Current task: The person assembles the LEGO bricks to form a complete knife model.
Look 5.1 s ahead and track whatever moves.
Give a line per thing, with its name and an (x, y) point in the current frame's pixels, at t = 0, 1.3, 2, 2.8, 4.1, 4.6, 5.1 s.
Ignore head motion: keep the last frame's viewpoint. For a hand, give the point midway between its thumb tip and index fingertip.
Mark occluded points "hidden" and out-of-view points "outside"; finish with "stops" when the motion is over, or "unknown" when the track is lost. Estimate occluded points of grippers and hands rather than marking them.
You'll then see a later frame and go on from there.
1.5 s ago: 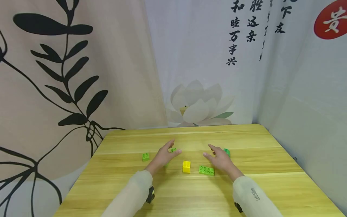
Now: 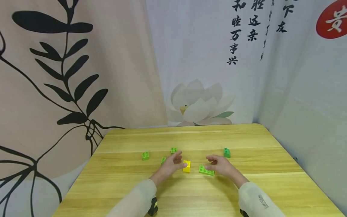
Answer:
long lime green LEGO brick: (207, 171) (207, 170) (206, 169) (201, 164) (189, 162) stops
left hand: (181, 157) (183, 164) (182, 166) (183, 166) (184, 168) (184, 168) (182, 161)
right hand: (202, 162) (206, 171) (205, 171) (201, 165) (188, 163) stops

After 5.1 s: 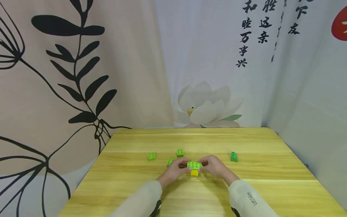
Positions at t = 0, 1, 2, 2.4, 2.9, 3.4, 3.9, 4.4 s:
left hand: (188, 164) (189, 166) (189, 165) (189, 165) (189, 165) (189, 165) (188, 164) (181, 157)

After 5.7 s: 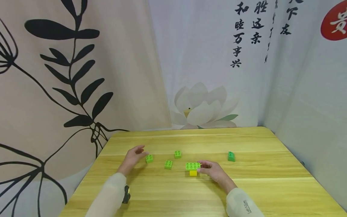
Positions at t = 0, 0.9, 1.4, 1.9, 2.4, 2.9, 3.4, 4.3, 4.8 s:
yellow LEGO brick: (193, 174) (193, 173) (193, 172) (193, 172) (199, 179) stops
long lime green LEGO brick: (193, 166) (193, 166) (193, 166) (192, 166) (199, 172) stops
small square lime green LEGO brick: (149, 159) (150, 158) (149, 158) (149, 157) (152, 159) (158, 155) (172, 154) (189, 161) (194, 165)
left hand: (143, 148) (145, 156) (145, 157) (146, 158) (147, 160) (154, 155) (167, 154) (185, 162) (190, 166)
right hand: (194, 165) (194, 166) (194, 165) (194, 165) (200, 171) stops

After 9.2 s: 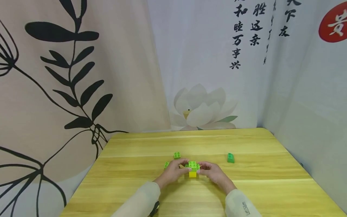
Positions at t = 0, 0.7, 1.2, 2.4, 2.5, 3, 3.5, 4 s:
left hand: (189, 166) (189, 166) (189, 166) (177, 156) (176, 155) (167, 153) (161, 159) (163, 162)

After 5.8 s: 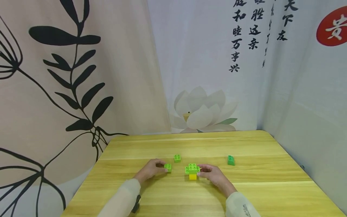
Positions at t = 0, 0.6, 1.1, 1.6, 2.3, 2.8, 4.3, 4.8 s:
small square lime green LEGO brick: (168, 168) (167, 155) (173, 150) (179, 150) (185, 156) (190, 161) (192, 163) (192, 163)
left hand: (164, 167) (163, 155) (169, 150) (176, 151) (182, 156) (187, 161) (189, 164) (189, 164)

